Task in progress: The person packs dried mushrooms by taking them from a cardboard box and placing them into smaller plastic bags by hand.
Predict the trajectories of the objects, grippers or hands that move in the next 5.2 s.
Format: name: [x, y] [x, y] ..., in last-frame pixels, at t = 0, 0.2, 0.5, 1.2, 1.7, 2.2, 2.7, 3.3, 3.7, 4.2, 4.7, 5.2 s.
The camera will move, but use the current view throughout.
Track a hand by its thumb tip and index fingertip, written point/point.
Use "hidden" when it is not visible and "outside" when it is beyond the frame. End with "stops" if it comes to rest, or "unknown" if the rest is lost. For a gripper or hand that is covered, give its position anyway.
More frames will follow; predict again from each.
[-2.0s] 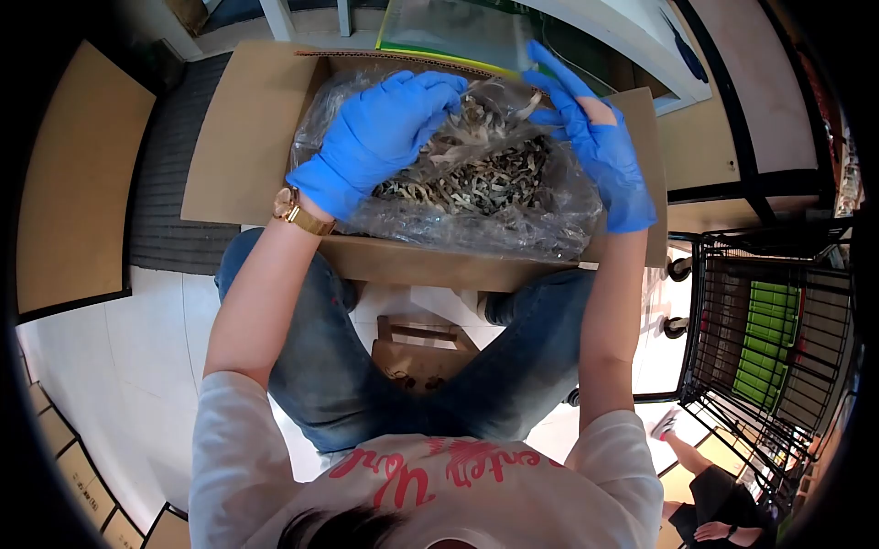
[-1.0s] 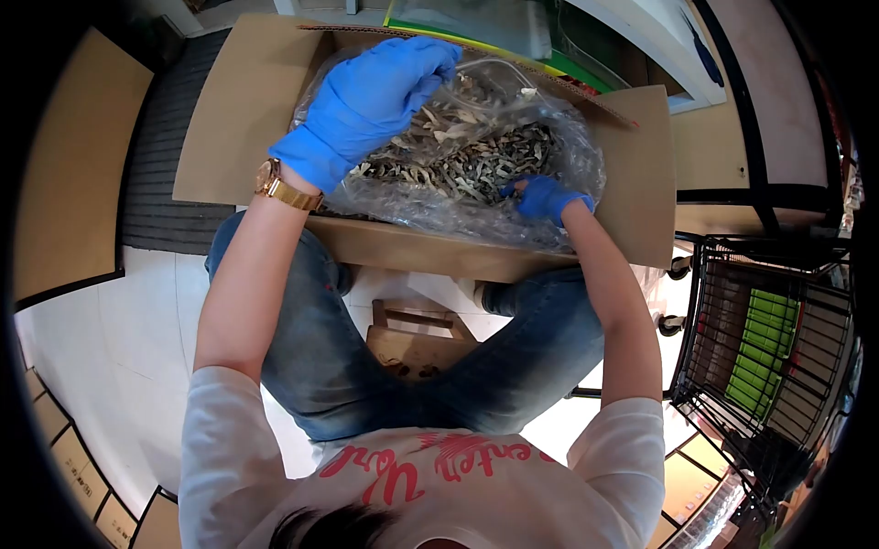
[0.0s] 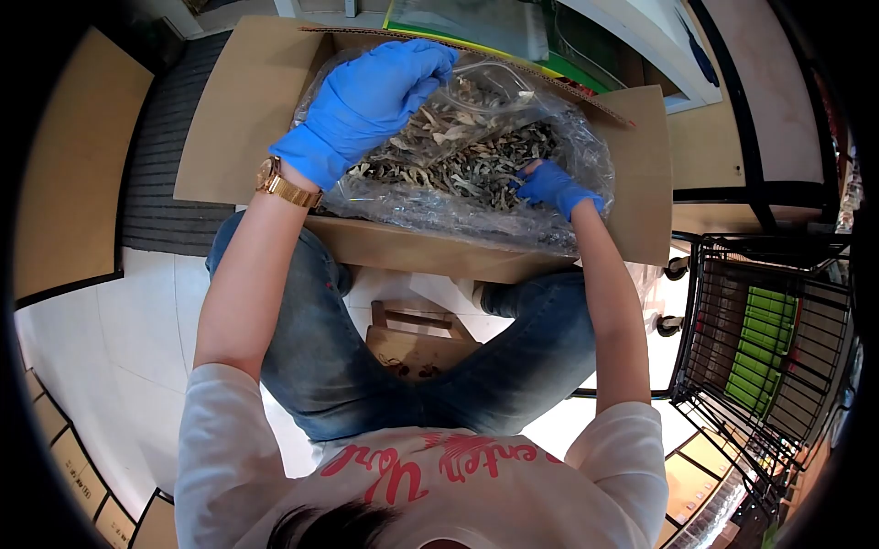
clear zip bag of dried mushrooms: [453, 113] [449, 111] [453, 113] [489, 120] [485, 118] [488, 131] [463, 109] [455, 107] [462, 107] [495, 122] [490, 124] [481, 133]
handful of dried mushroom slices: hidden [535, 157] [558, 134] [570, 84] [535, 106] [518, 108] hidden hidden hidden hidden hidden hidden
handful of dried mushroom slices: hidden hidden hidden hidden hidden hidden hidden [499, 180] [550, 144] [566, 100] [541, 105] [514, 113]
left hand: [436, 83]/[448, 66] [433, 82]/[446, 65] [430, 80]/[439, 70] [459, 107]/[476, 96] [454, 101]/[467, 88] [468, 121]/[488, 105] [432, 80]/[448, 65] [428, 73]/[439, 59] [433, 76]/[442, 62] [458, 106]/[480, 93] [465, 112]/[483, 100] [462, 120]/[477, 110]
right hand: [515, 192]/[517, 178] [523, 171]/[527, 159] [562, 140]/[559, 129] [579, 106]/[582, 77] [566, 117]/[567, 80] [533, 125]/[535, 89] [579, 100]/[577, 78] [505, 190]/[498, 180] [549, 151]/[546, 135] [577, 114]/[582, 90] [550, 109]/[560, 76] [529, 120]/[544, 81]

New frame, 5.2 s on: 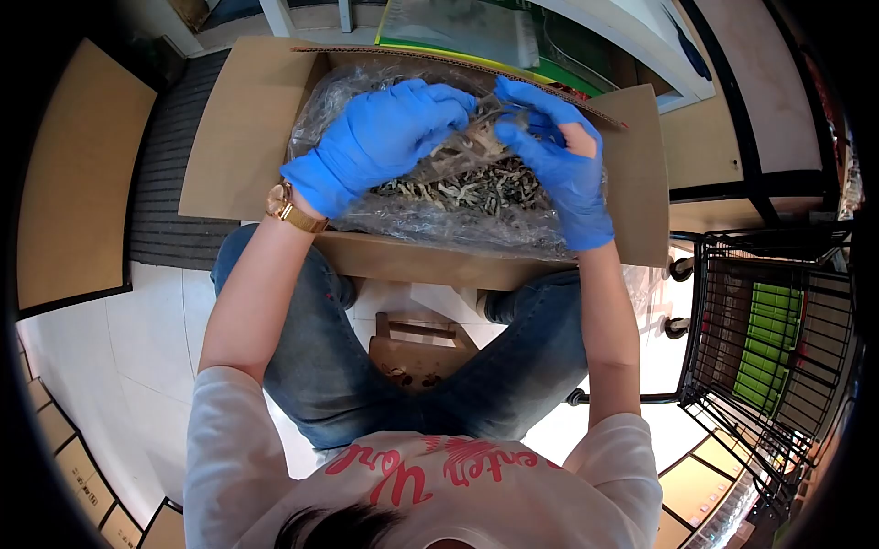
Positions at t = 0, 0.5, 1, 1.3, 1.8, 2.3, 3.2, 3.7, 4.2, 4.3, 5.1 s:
clear zip bag of dried mushrooms: [464, 143] [438, 120] [439, 119] [440, 123] [454, 127] [464, 138] [465, 133] [387, 105] [394, 108] [394, 110] [434, 118]
handful of dried mushroom slices: hidden hidden [471, 190] [473, 169] [602, 110] [489, 102] hidden hidden hidden hidden hidden
handful of dried mushroom slices: hidden hidden hidden hidden hidden hidden hidden hidden [409, 196] [412, 196] [593, 120]
left hand: [445, 131]/[459, 120] [412, 88]/[422, 75] [413, 92]/[423, 77] [415, 96]/[427, 76] [426, 103]/[435, 90] [444, 123]/[456, 108] [437, 118]/[448, 105] [372, 48]/[378, 35] [382, 60]/[388, 49] [381, 63]/[388, 52] [412, 88]/[422, 75]
right hand: [510, 127]/[522, 87] [489, 187]/[476, 168] [478, 201]/[468, 186] [480, 182]/[476, 168] [610, 119]/[618, 105] [516, 126]/[509, 102] [540, 105]/[537, 79] [445, 189]/[447, 166] [406, 211]/[402, 184] [411, 208]/[407, 191] [589, 137]/[596, 121]

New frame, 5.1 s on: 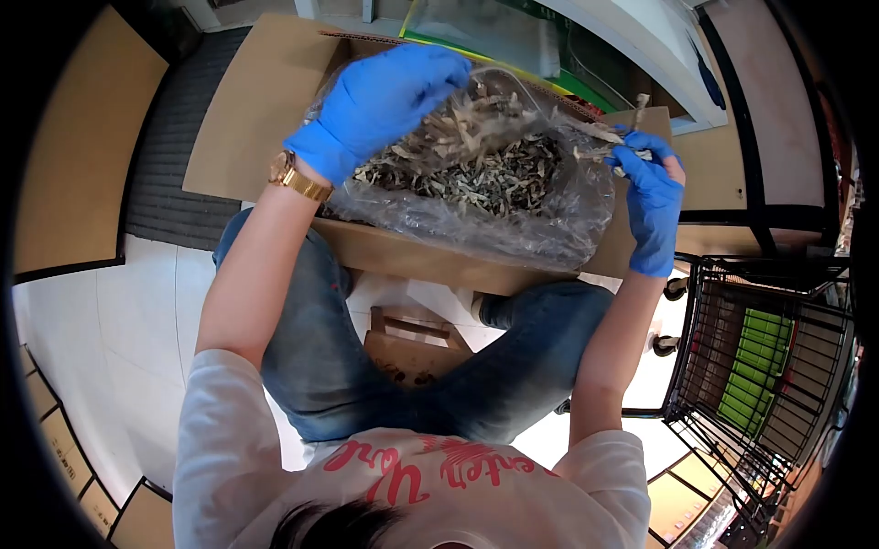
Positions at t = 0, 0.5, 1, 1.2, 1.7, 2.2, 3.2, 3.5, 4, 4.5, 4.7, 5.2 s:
clear zip bag of dried mushrooms: [464, 119] [481, 152] [432, 101] [436, 101] [442, 97] [452, 106] [508, 160] [492, 135] [510, 123] [508, 129] stops
handful of dried mushroom slices: [615, 139] [518, 119] hidden hidden hidden hidden hidden hidden hidden hidden hidden hidden
handful of dried mushroom slices: hidden hidden hidden hidden [495, 155] [532, 166] [541, 129] hidden hidden hidden hidden hidden
left hand: [446, 86]/[457, 74] [475, 130]/[492, 121] [397, 52]/[407, 41] [406, 55]/[415, 42] [413, 59]/[419, 46] [422, 67]/[432, 57] [485, 153]/[502, 149] [457, 113]/[471, 106] [454, 87]/[468, 77] [465, 74]/[480, 64] [464, 68]/[473, 52] [467, 74]/[476, 66]
right hand: [609, 155]/[617, 141] [520, 159]/[516, 127] [546, 146]/[536, 144] [488, 168]/[491, 145] [491, 158]/[490, 146] [540, 175]/[529, 163] [550, 113]/[539, 105] [552, 139]/[565, 102] [590, 129]/[590, 117] [580, 137]/[575, 126] [591, 133]/[588, 123] [587, 135]/[581, 124]

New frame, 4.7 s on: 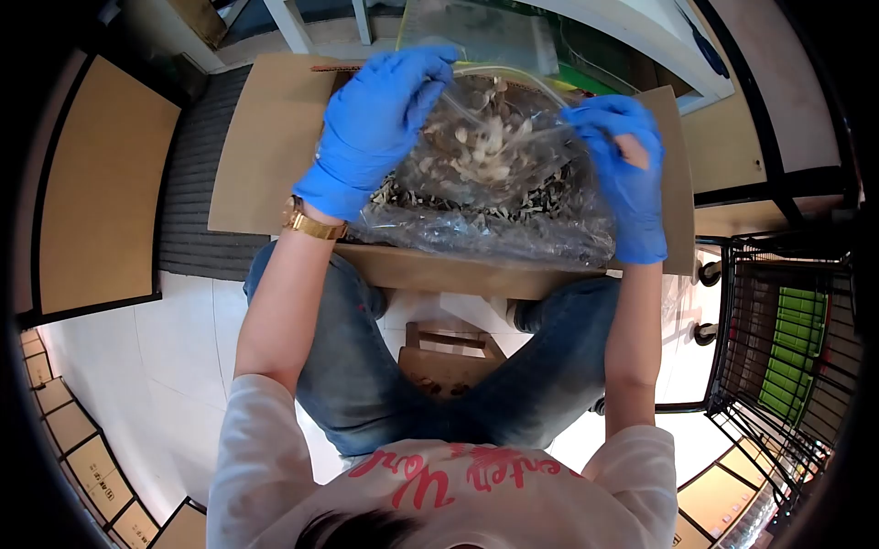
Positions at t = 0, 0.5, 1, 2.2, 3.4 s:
clear zip bag of dried mushrooms: [489, 137] [493, 134] [513, 150] [527, 132] [435, 128]
left hand: [440, 86]/[445, 69] [446, 90]/[454, 81] [451, 103]/[456, 92] [465, 92]/[473, 77] [387, 80]/[380, 71]
right hand: [584, 128]/[578, 117] [583, 130]/[573, 119] [592, 128]/[586, 114] [605, 99]/[602, 87] [547, 168]/[537, 153]

